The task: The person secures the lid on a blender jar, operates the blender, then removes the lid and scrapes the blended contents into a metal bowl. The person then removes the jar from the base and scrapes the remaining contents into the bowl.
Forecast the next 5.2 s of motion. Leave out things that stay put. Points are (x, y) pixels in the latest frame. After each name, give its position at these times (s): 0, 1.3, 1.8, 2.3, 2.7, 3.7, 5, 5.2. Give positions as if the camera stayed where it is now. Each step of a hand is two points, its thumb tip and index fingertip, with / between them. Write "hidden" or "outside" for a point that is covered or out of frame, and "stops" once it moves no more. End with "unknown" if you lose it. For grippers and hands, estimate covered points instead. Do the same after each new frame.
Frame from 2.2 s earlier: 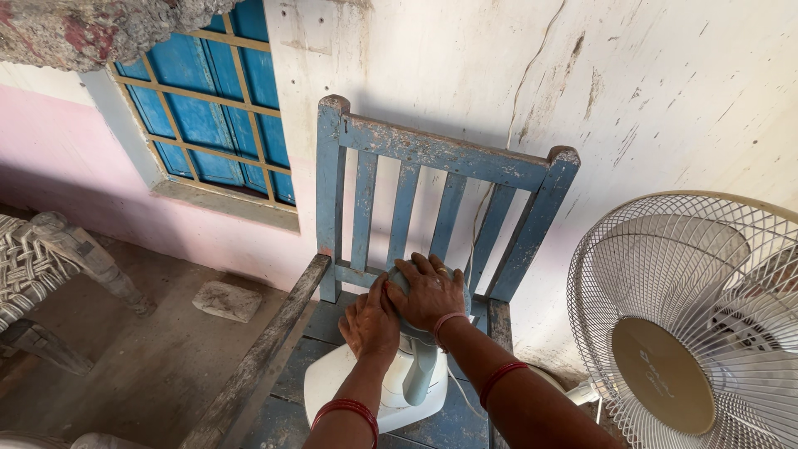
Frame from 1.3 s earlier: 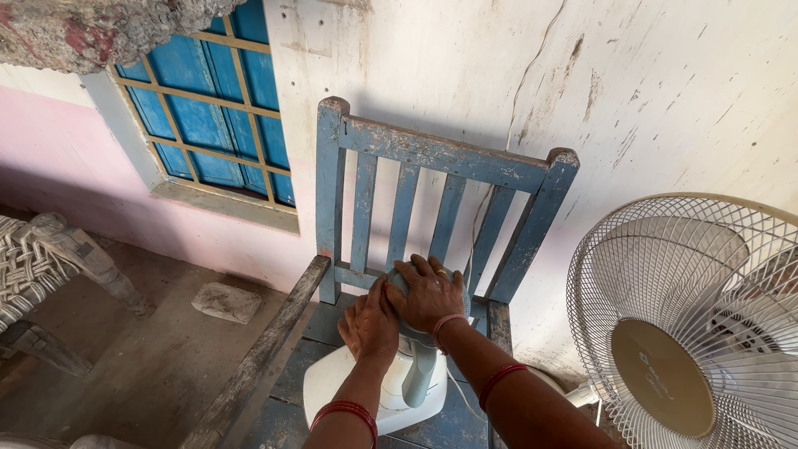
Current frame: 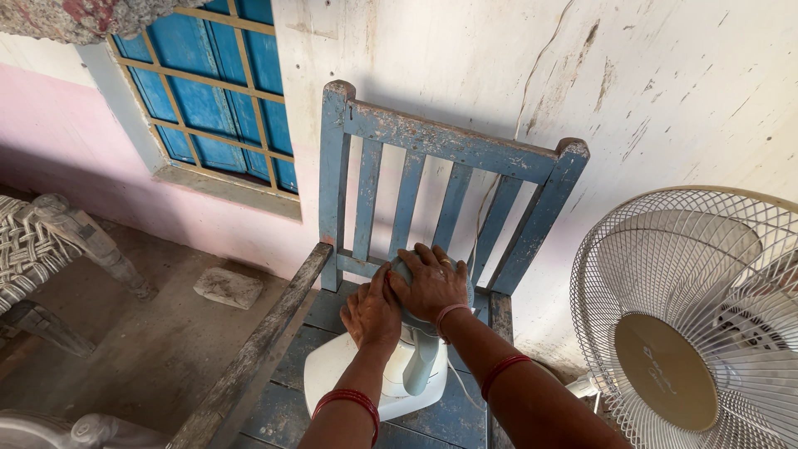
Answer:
left hand: (390, 283)/(387, 265) (390, 280)/(388, 263) (394, 284)/(388, 265) (397, 283)/(390, 263) (400, 278)/(393, 258) (381, 303)/(376, 286) (365, 413)/(364, 412) (369, 413)/(369, 412)
right hand: (393, 278)/(403, 253) (394, 277)/(403, 250) (396, 273)/(405, 248) (399, 270)/(407, 243) (402, 267)/(409, 240) (398, 263)/(413, 233) (406, 252)/(417, 223) (406, 251)/(417, 221)

